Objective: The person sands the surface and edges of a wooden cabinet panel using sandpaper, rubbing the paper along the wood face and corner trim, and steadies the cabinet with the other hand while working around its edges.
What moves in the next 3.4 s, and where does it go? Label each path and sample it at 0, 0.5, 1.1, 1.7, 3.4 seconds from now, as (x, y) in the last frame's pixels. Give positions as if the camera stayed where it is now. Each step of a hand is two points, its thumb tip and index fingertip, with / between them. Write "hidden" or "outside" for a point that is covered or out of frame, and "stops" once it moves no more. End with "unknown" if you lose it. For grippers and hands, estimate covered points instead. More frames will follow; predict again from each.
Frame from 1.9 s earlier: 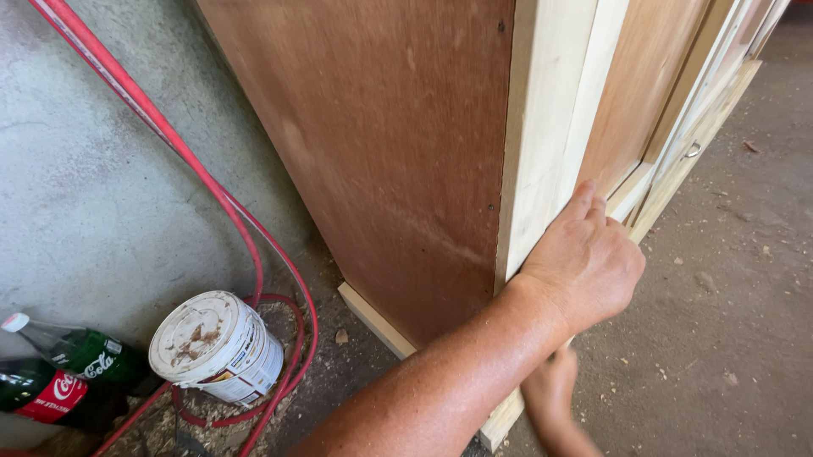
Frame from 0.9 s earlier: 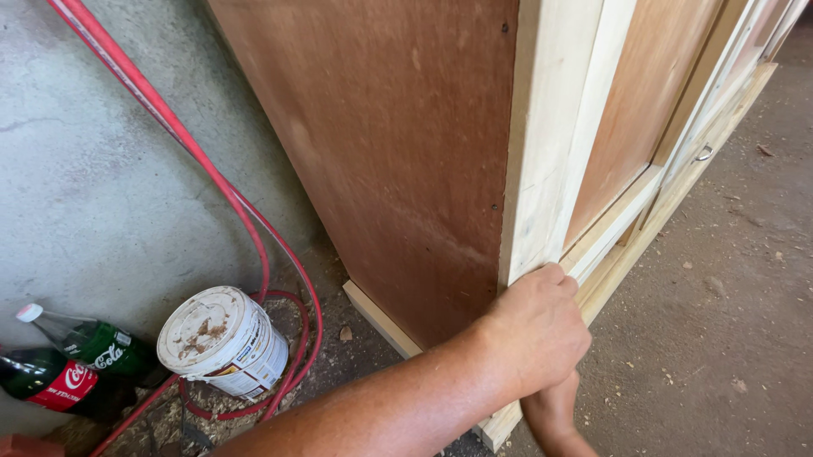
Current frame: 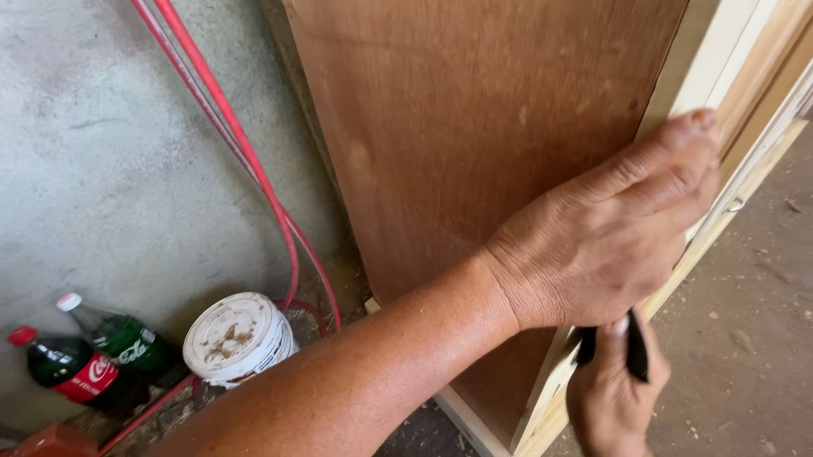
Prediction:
folded sandpaper sheet: (631, 343) (653, 303) (746, 69) (761, 11) (553, 388)
left hand: (699, 236)/(625, 209) (730, 105)/outside (691, 100)/outside (650, 72)/outside (635, 209)/(648, 138)
right hand: (608, 330)/(592, 300) (630, 263)/(631, 207) (689, 143)/(719, 76) (711, 71)/outside (550, 412)/(507, 379)

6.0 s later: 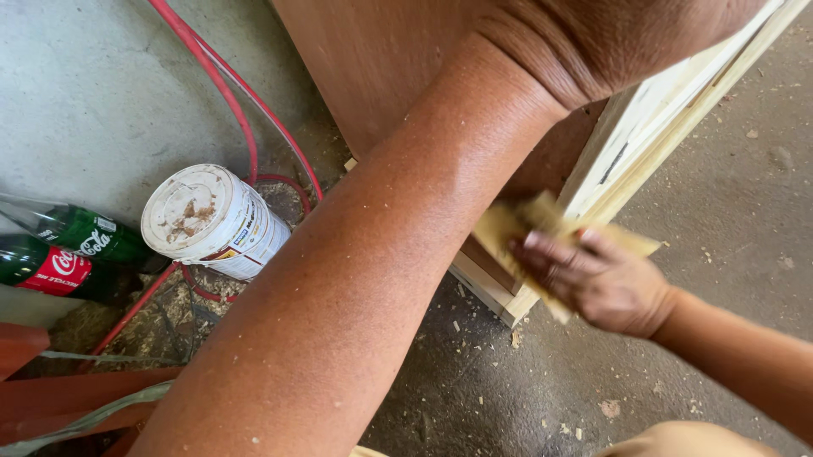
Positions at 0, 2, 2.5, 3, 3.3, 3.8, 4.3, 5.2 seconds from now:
folded sandpaper sheet: (549, 248) (575, 217) (569, 227) (561, 235) (542, 284) (536, 281) (551, 306) hidden
right hand: (570, 281)/(534, 271) (577, 255)/(527, 247) (575, 266)/(525, 259) (583, 272)/(532, 264) (557, 299)/(514, 296) (550, 300)/(508, 286) (575, 327)/(532, 313) (548, 248)/(556, 234)

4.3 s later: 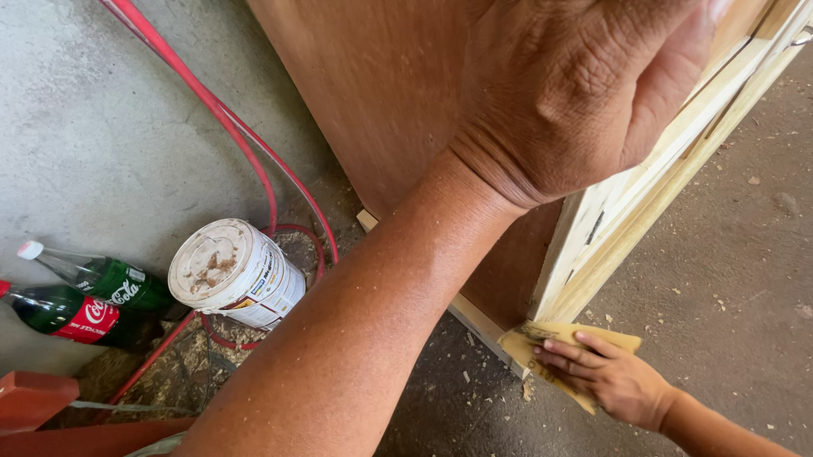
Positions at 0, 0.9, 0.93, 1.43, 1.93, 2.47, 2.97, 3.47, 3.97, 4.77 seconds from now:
folded sandpaper sheet: (561, 355) hidden hidden hidden (601, 277) (619, 253) (632, 246) (604, 270) (573, 299) (604, 259)
left hand: (667, 51)/(697, 14) (721, 298)/(720, 266) (696, 293)/(692, 263) (617, 288)/(603, 255) (572, 316)/(579, 281) (573, 317)/(565, 295) (573, 316)/(567, 285) (578, 309)/(576, 281) (576, 349)/(588, 312) (559, 343)/(547, 341)
right hand: (588, 378)/(542, 362) (556, 295)/(564, 281) (550, 303)/(557, 288) (567, 296)/(574, 282) (576, 288)/(585, 273) (592, 264)/(606, 243) (605, 253)/(616, 234) (599, 282)/(596, 271) (554, 297)/(563, 293) (580, 266)/(595, 250)

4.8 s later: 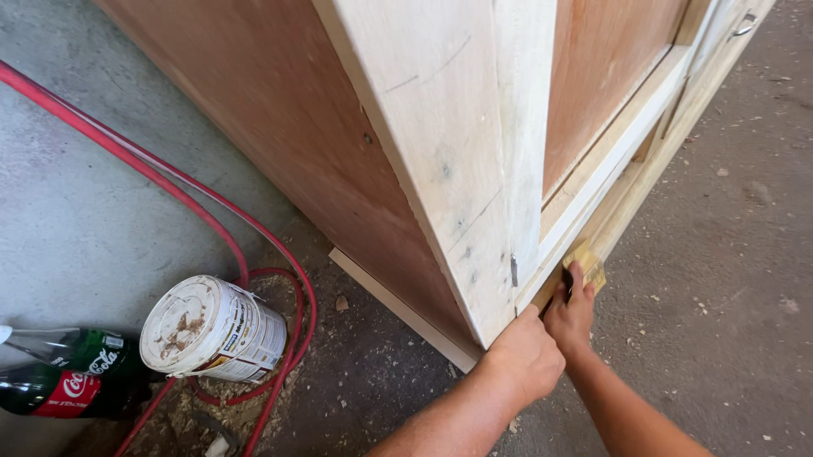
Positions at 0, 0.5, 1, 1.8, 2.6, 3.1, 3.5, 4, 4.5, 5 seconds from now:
folded sandpaper sheet: (581, 269) (578, 274) (576, 278) (559, 304) (573, 315) (579, 343) (582, 365) (564, 379) (572, 272) (549, 327)
left hand: (539, 367)/(529, 365) (547, 364)/(536, 365) (550, 358)/(539, 357) (553, 364)/(544, 362) (551, 366)/(541, 369) (570, 327)/(606, 305) (570, 317)/(609, 297) (579, 331)/(614, 312) (585, 314)/(614, 311) (576, 321)/(613, 302)
right hand: (557, 279)/(571, 260) (498, 377)/(512, 350) (555, 291)/(566, 277) (544, 315)/(559, 291) (550, 319)/(552, 310) (537, 349)/(538, 340) (595, 352)/(601, 347) (560, 354)/(561, 365) (553, 301)/(559, 295) (541, 323)/(544, 311)

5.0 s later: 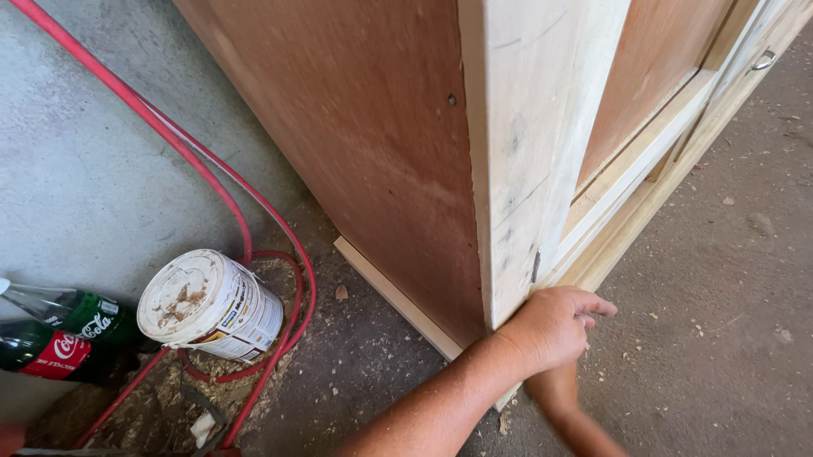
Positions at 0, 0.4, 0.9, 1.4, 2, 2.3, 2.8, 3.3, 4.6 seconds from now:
folded sandpaper sheet: (545, 336) (522, 382) (534, 381) hidden hidden hidden hidden hidden (515, 393)
left hand: (575, 331)/(613, 315) (582, 310)/(618, 297) (584, 312)/(620, 300) (576, 352)/(584, 330) (576, 349)/(566, 331) (580, 339)/(575, 337) (584, 346)/(571, 341) (592, 338)/(578, 333) (591, 331)/(622, 314)
right hand: (537, 332)/(541, 320) (547, 310)/(551, 298) (545, 315)/(533, 309) (555, 315)/(545, 313) (557, 307)/(538, 303) (552, 297)/(531, 302) (556, 301)/(528, 308) (553, 307)/(534, 305) (523, 358)/(514, 347)

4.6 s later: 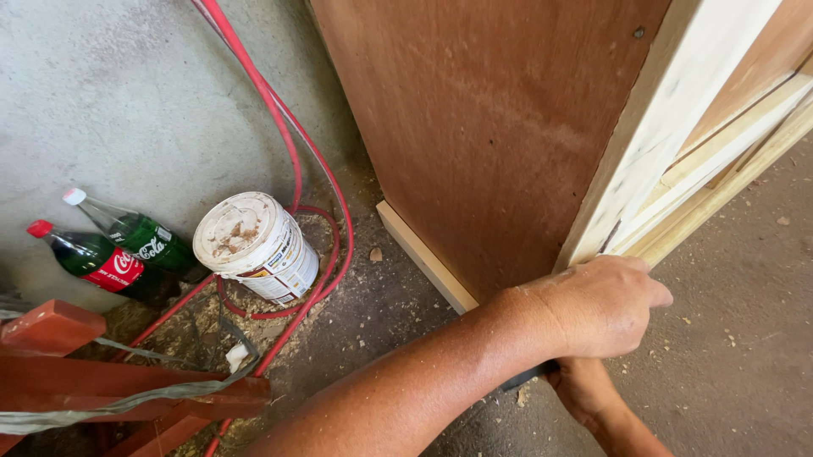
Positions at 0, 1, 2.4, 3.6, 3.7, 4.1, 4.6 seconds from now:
folded sandpaper sheet: (531, 374) (530, 372) (537, 352) (545, 351) (538, 354) (537, 350) (528, 354)
left hand: (632, 318)/(665, 307) (626, 316)/(663, 293) (620, 294)/(688, 245) (626, 293)/(680, 239) (616, 299)/(674, 244) (626, 295)/(687, 254) (628, 293)/(693, 259)
right hand: (544, 343)/(536, 332) (556, 321)/(546, 306) (557, 310)/(552, 299) (573, 304)/(558, 291) (560, 314)/(551, 299) (573, 313)/(567, 292) (561, 325)/(559, 305)

